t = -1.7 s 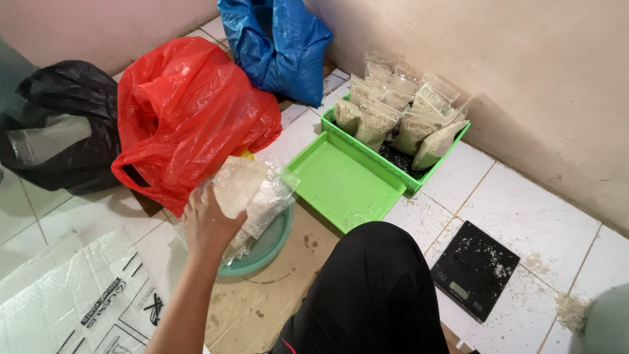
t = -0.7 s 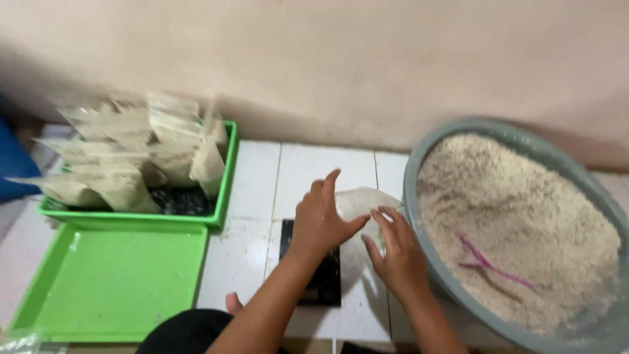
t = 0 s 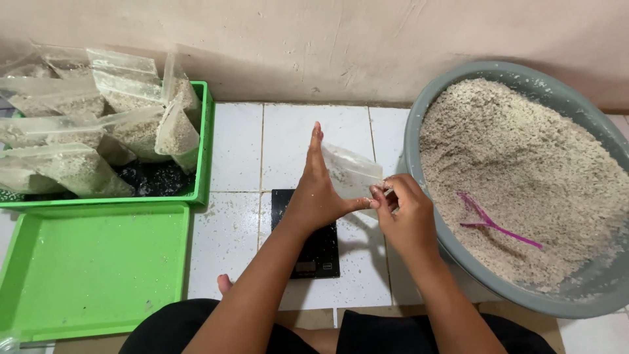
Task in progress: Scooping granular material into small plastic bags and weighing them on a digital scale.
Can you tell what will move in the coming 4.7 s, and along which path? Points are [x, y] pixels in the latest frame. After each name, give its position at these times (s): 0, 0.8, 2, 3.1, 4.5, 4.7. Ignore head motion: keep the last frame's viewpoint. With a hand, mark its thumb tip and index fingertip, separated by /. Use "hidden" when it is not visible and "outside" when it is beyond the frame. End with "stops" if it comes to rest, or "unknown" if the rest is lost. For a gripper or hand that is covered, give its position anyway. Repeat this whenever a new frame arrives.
small clear plastic bag: [352, 177] [362, 191] [393, 216] [401, 228] [396, 253] [395, 248]
pink plastic scoop: [492, 223] [492, 223] [526, 225] [499, 216] [465, 244] [431, 233]
left hand: [374, 200]/[314, 121] [378, 213]/[345, 145] [403, 252]/[390, 175] [408, 259]/[397, 190] [398, 279]/[408, 212] [398, 274]/[403, 208]
right hand: [376, 189]/[383, 190] [519, 204]/[529, 201] [536, 246]/[530, 242] [510, 223]/[512, 229] [464, 240]/[508, 259] [445, 240]/[459, 258]

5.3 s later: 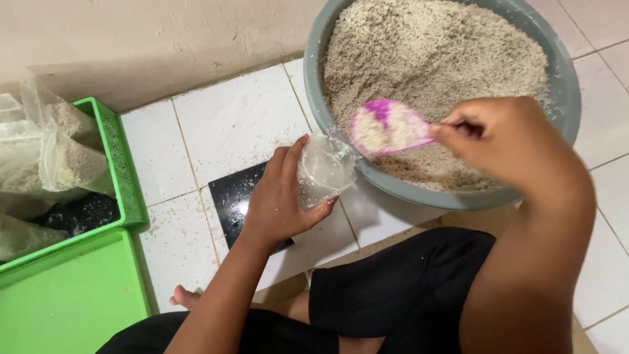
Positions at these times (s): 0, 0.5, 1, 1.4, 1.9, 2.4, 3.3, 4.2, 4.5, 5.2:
small clear plastic bag: [322, 177] [322, 176] [323, 178] [325, 183] [327, 188] [323, 193] [323, 173] stops
pink plastic scoop: [413, 132] [413, 120] [411, 139] [429, 124] [393, 141] [378, 162] [415, 127] [413, 166] [402, 160] [414, 139]
left hand: [331, 199]/[304, 136] [335, 203]/[309, 137] [338, 204]/[310, 141] [338, 208]/[315, 147] [332, 213]/[316, 154] [331, 219]/[319, 151] [336, 197]/[303, 137] stops
right hand: [444, 135]/[445, 133] [427, 129]/[423, 128] [428, 137]/[425, 140] [447, 130]/[449, 135] [418, 143]/[422, 147] [399, 164]/[400, 166] [446, 131]/[444, 136] [425, 160]/[432, 167] [411, 154]/[419, 157] [425, 138]/[431, 140]

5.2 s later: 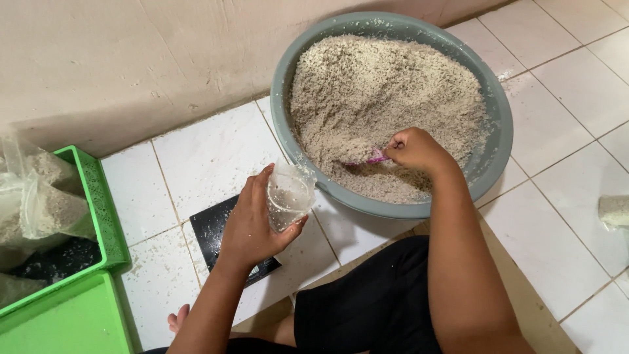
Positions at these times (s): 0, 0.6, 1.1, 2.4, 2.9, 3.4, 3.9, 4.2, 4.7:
small clear plastic bag: [289, 200] [289, 202] [298, 209] [279, 196] [282, 200] [284, 201] [289, 208] stops
pink plastic scoop: [375, 157] [380, 148] [366, 157] [290, 169] [379, 137] [357, 160] [376, 156] [372, 143] [335, 172]
left hand: [304, 220]/[271, 166] [303, 221]/[273, 168] [304, 236]/[284, 184] [288, 222]/[259, 165] [294, 221]/[264, 169] [297, 219]/[269, 171] [302, 221]/[273, 172] [303, 228]/[278, 176] [301, 231]/[280, 179]
right hand: [384, 155]/[391, 157] [389, 148]/[396, 151] [380, 157]/[391, 163] [310, 154]/[334, 165] [392, 148]/[394, 144] [367, 163]/[369, 163] [389, 152]/[390, 156] [390, 143]/[392, 150] [342, 164]/[375, 173]

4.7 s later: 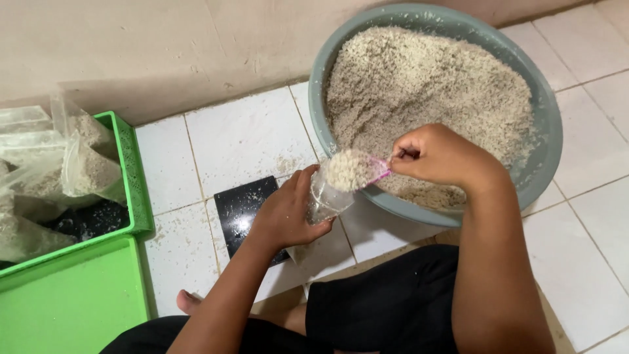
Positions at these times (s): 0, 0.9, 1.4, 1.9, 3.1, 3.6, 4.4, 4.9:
small clear plastic bag: [325, 202] [317, 188] [316, 189] [317, 195] [320, 200] [316, 195] [258, 204] [184, 236]
pink plastic scoop: [376, 169] [351, 153] [381, 157] [397, 160] [372, 165] [343, 174] [381, 172] [398, 172]
left hand: [331, 224]/[315, 169] [325, 202]/[299, 145] [321, 211]/[300, 152] [329, 215]/[310, 156] [331, 219]/[309, 163] [327, 211]/[300, 157] [273, 230]/[233, 155] [183, 271]/[162, 210]
right hand: [385, 163]/[419, 176] [369, 149]/[380, 159] [404, 162]/[402, 170] [412, 164]/[414, 164] [392, 165]/[408, 182] [373, 182]/[371, 191] [334, 165]/[336, 149] [194, 215]/[201, 223]

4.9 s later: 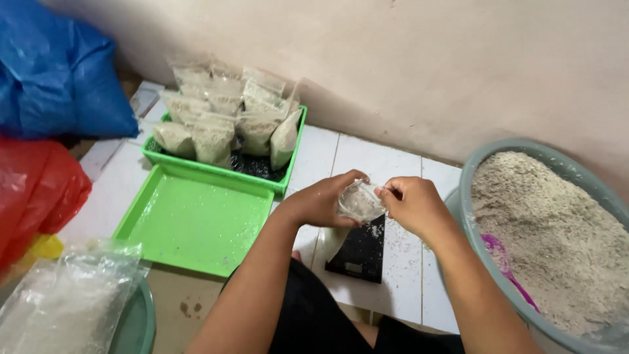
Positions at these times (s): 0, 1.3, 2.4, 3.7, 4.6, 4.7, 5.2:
small clear plastic bag: [356, 207] [357, 206] [365, 220] [374, 224] stops
left hand: [355, 228]/[365, 182] [350, 187]/[342, 192] [328, 214]/[308, 215] [352, 239]/[361, 207] [311, 228]/[303, 223] [309, 225]/[299, 221] [313, 222]/[298, 225]
right hand: [385, 197]/[382, 205] [383, 197]/[382, 202] [414, 258]/[420, 246] [382, 246]/[390, 234] [542, 262]/[554, 263] [540, 274]/[546, 272] [519, 290]/[518, 294]

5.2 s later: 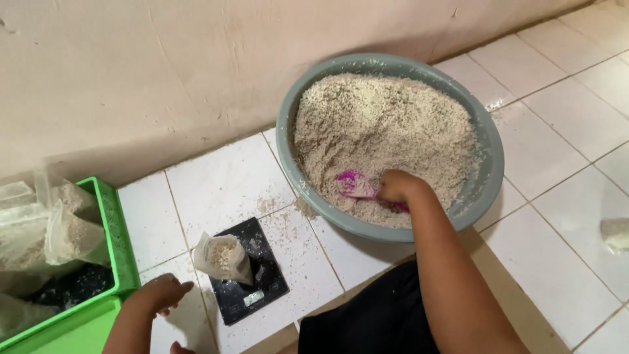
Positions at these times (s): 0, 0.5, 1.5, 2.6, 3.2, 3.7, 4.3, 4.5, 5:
pink plastic scoop: [371, 192] [381, 168] [373, 165] [254, 218] [199, 247] [219, 235] [256, 205] [329, 136] [371, 158]
left hand: [188, 286]/[177, 299] [192, 282]/[180, 294] [189, 288]/[177, 301] [190, 256]/[185, 266] [189, 259]/[187, 267] [188, 256]/[185, 265] [155, 242]/[163, 253] [170, 255]/[160, 263] [172, 254]/[161, 262]
right hand: [383, 202]/[386, 205] [385, 176]/[387, 176] [389, 165]/[384, 167] [267, 218]/[272, 222] [215, 239]/[220, 253] [235, 228]/[241, 240] [269, 199]/[268, 205] [348, 142]/[344, 143] [379, 170]/[380, 164]

